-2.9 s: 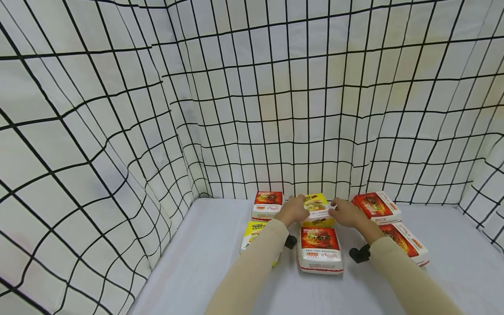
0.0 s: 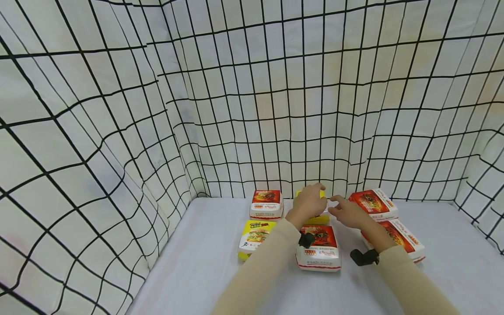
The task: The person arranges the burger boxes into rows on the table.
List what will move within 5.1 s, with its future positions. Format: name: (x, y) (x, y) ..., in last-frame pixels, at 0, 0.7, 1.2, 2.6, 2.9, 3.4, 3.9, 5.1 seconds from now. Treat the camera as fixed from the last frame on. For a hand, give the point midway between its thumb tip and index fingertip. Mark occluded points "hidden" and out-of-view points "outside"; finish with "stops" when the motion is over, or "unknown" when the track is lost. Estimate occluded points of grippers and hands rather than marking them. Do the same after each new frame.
left hand: (314, 193) (339, 205) (359, 230) (380, 249) (379, 249) (374, 248) (373, 244) (369, 243)
right hand: (318, 205) (370, 208) (396, 216) (397, 228) (397, 229) (395, 230) (394, 231) (400, 239)

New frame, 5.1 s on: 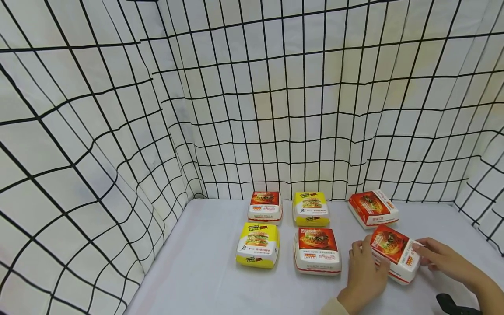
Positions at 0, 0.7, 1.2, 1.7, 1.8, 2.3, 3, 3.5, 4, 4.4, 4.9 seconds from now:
left hand: (370, 246) (376, 256) (371, 252) (372, 250) (372, 249) (373, 249) (370, 247) (369, 246) stops
right hand: (401, 241) (400, 235) (397, 237) (395, 238) (395, 238) (394, 239) (392, 239) (390, 238) stops

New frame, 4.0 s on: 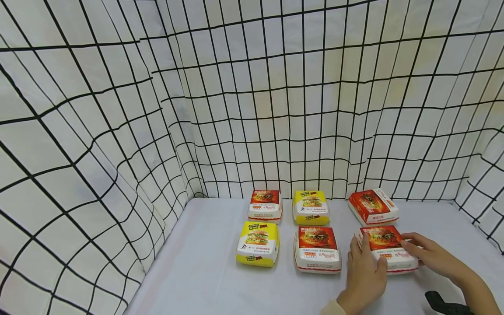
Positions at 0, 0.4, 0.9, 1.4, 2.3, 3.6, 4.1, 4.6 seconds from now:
left hand: (367, 243) (366, 243) (366, 243) (366, 243) (372, 231) (355, 204) stops
right hand: (388, 237) (388, 238) (387, 238) (389, 237) (397, 232) (392, 203) (381, 202) (379, 203)

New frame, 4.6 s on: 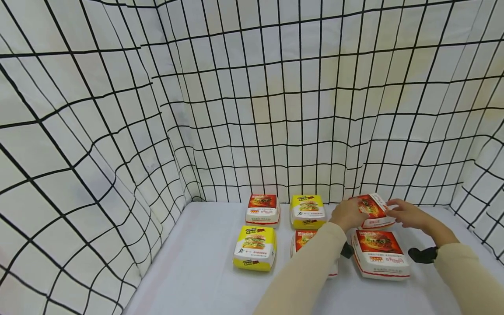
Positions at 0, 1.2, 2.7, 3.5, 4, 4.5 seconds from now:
left hand: (354, 208) (349, 212) (346, 218) (344, 216) stops

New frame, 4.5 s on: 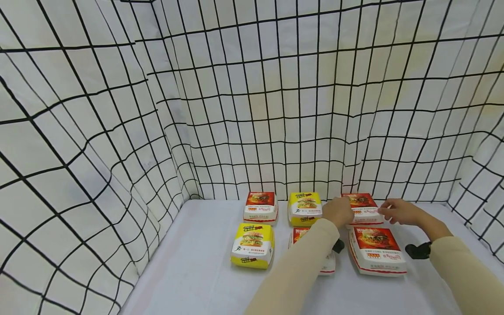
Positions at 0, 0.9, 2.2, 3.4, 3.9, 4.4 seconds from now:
left hand: (339, 212) (340, 210) (370, 245) (367, 251) (366, 243) (336, 218)
right hand: (368, 210) (366, 207) (385, 229) (380, 234) (387, 232) (389, 229)

